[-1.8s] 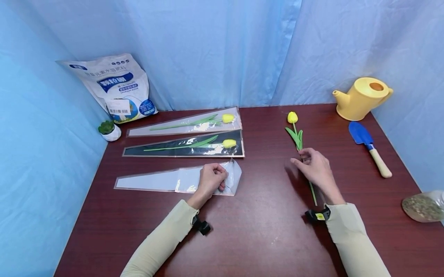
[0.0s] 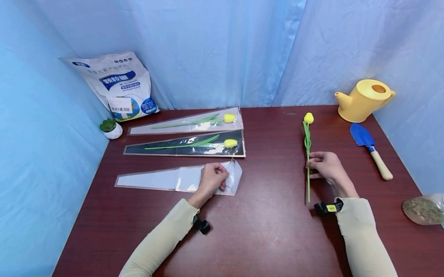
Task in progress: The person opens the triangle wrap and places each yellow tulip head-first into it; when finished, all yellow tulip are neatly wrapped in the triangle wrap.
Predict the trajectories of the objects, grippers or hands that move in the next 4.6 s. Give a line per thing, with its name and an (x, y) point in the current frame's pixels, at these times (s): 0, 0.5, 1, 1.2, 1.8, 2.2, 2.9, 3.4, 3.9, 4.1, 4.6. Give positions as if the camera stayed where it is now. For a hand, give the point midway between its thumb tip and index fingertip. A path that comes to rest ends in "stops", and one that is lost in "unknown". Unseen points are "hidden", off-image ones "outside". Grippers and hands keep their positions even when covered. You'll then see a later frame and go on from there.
yellow tulip: (308, 152) (304, 150) (307, 148) (307, 149) (308, 148) (300, 150) (292, 150) (287, 153) (282, 153) (281, 153) (269, 156)
left hand: (231, 174) (231, 173) (231, 173) (231, 173) (231, 173) (231, 173) (233, 170) (239, 167) stops
right hand: (309, 159) (303, 157) (303, 154) (302, 153) (298, 152) (290, 152) (277, 154) (272, 156) (279, 150) (280, 149) (277, 153)

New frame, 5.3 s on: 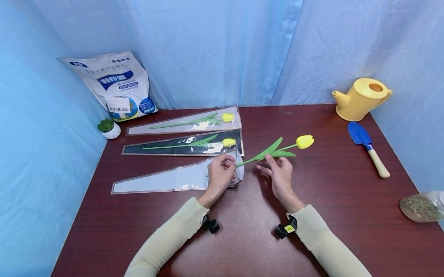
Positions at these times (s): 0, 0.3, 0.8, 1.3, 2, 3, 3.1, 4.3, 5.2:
yellow tulip: (257, 158) (255, 159) (248, 162) (240, 165) (236, 166) (224, 170) (222, 171) (224, 170) (224, 167)
left hand: (238, 162) (239, 162) (241, 161) (242, 161) (242, 160) (244, 159) (244, 159) (225, 161) (219, 165)
right hand: (271, 153) (273, 153) (271, 153) (268, 156) (267, 158) (254, 160) (253, 162) (258, 161) (264, 153)

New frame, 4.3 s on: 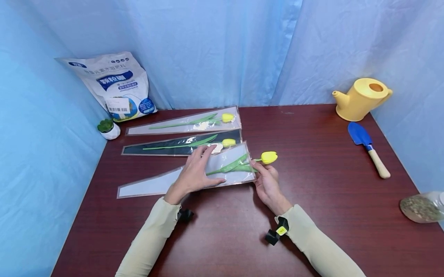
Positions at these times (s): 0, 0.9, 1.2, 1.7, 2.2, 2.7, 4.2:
yellow tulip: (223, 170) (224, 168) (222, 169) (215, 171) (207, 173) (198, 175) (188, 175)
right hand: (258, 161) (263, 153) (265, 150) (263, 154) (258, 159) (253, 162) (249, 173)

